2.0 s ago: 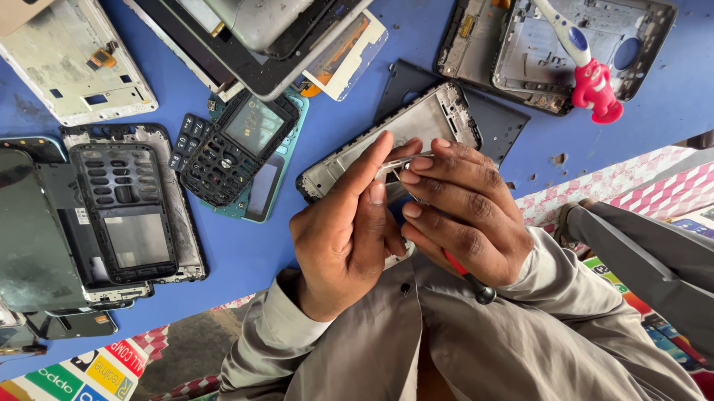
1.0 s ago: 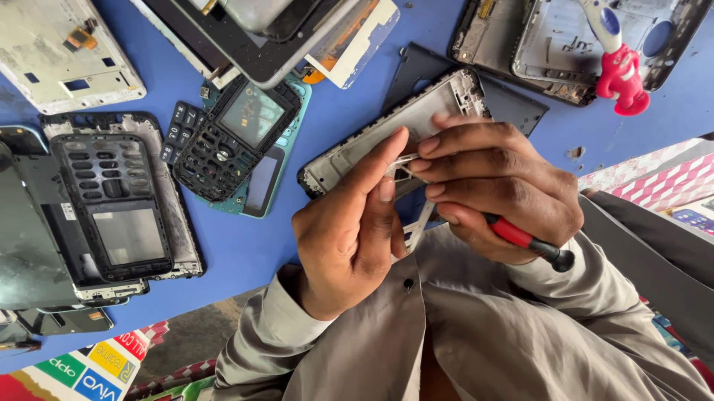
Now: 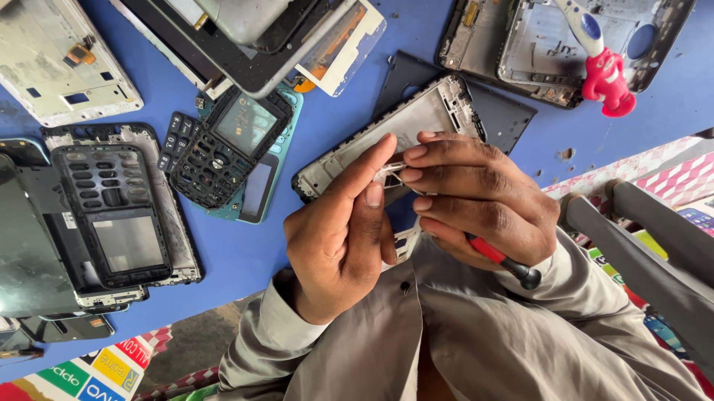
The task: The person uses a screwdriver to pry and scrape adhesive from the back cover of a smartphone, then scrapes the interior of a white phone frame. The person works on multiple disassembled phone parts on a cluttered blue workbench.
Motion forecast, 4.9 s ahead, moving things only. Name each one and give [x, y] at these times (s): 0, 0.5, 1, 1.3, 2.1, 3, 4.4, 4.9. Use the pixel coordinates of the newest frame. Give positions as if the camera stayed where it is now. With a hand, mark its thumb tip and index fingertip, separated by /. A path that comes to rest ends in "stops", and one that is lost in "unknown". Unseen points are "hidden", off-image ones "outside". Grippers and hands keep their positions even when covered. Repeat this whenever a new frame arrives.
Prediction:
red and black screwdriver: [469, 237] [471, 238] [471, 240] [472, 236] [472, 238] [476, 239] [479, 243] [482, 246]
right hand: [410, 214]/[426, 203] [408, 222]/[424, 204] [408, 232]/[423, 207] [411, 226]/[426, 200] [412, 229]/[426, 206] [418, 236]/[430, 203] [418, 231]/[432, 203] [418, 241]/[433, 208]

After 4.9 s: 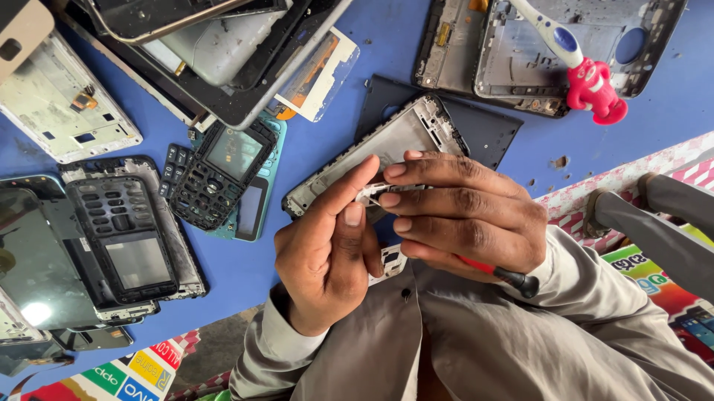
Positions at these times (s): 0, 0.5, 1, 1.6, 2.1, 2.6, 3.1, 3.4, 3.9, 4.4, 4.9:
white plastic phone frame: [386, 225] [386, 226] [387, 226] [380, 220] [378, 219] [382, 220] [391, 257] [395, 273] [424, 271] [425, 278] [386, 229]
red and black screwdriver: [455, 255] [457, 252] [454, 255] [431, 264] [419, 263] [446, 255] [499, 217] [549, 248] [506, 195] [491, 203] [441, 285]
left hand: [357, 202]/[374, 162] [358, 204]/[375, 163] [357, 204]/[374, 164] [360, 201]/[375, 160] [360, 198]/[373, 154] [348, 197]/[357, 148] [347, 241]/[363, 190] [343, 264]/[357, 210] [397, 312]/[396, 244] [393, 328]/[399, 200] [355, 266]/[361, 179]
right hand: [397, 252]/[405, 220] [401, 252]/[408, 220] [398, 245]/[408, 217] [388, 246]/[392, 224] [375, 226]/[397, 215] [403, 274]/[425, 224] [471, 231]/[474, 150] [511, 271]/[508, 211] [454, 194]/[457, 185] [438, 211]/[444, 174] [406, 276]/[408, 246]

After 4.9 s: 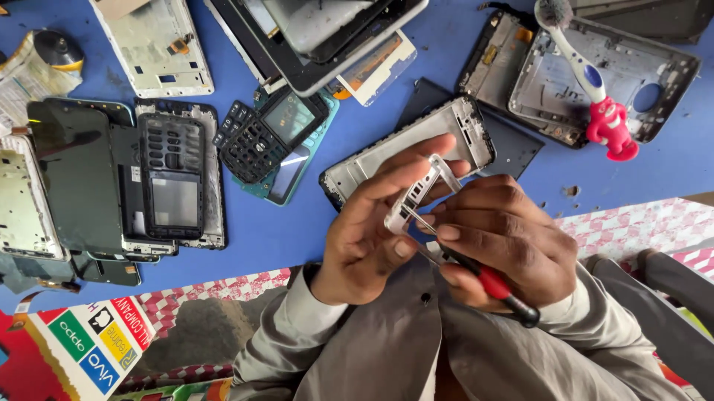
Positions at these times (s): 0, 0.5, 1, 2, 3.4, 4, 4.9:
white plastic phone frame: [435, 209] [435, 196] [426, 197] [426, 201] [429, 198] [432, 198] [437, 199]
red and black screwdriver: [473, 268] [429, 253] [422, 272] [440, 288] [447, 289] [449, 288] [443, 287]
left hand: [402, 237]/[420, 165] [318, 200]/[405, 174] [293, 208]/[392, 197] [264, 228]/[375, 221] [266, 230]/[379, 219] [267, 228]/[379, 220] [267, 230]/[385, 213]
right hand: [442, 257]/[449, 230] [402, 241]/[405, 222] [396, 262]/[402, 240] [411, 255]/[411, 256] [418, 254]/[421, 258] [417, 258]/[422, 259] [411, 267]/[416, 262]

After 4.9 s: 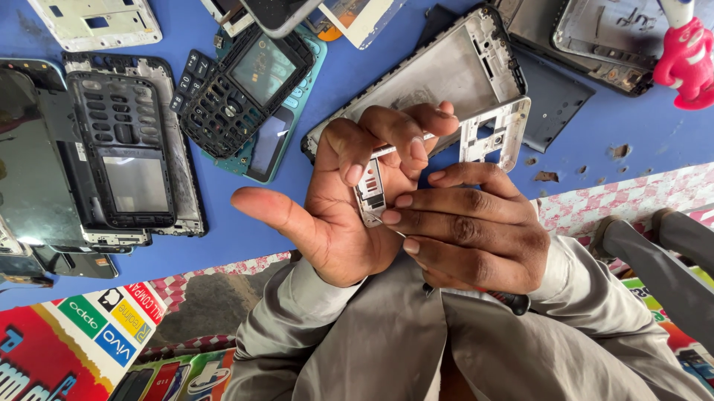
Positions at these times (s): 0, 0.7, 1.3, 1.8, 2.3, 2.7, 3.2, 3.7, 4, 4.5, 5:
red and black screwdriver: [448, 267] [461, 270] [463, 269] [469, 266] [466, 269] [466, 269] [467, 269] [471, 267] [469, 268] stops
left hand: [234, 206]/[379, 183] [233, 202]/[378, 198] [238, 196]/[381, 179] [238, 193]/[385, 171] [239, 194]/[388, 187] [239, 196]/[387, 181] [240, 195]/[386, 179] [240, 195]/[388, 179] [241, 197]/[387, 186] [239, 192]/[383, 191] [240, 194]/[383, 192]
right hand: [411, 243]/[417, 239] [411, 242]/[411, 241] [417, 232]/[414, 241] [417, 233]/[415, 239] [418, 233]/[416, 240] [419, 229]/[416, 238] [422, 234]/[421, 240] [421, 238]/[421, 239] [423, 239]/[419, 239] [422, 241]/[420, 242] [419, 245]/[417, 243]

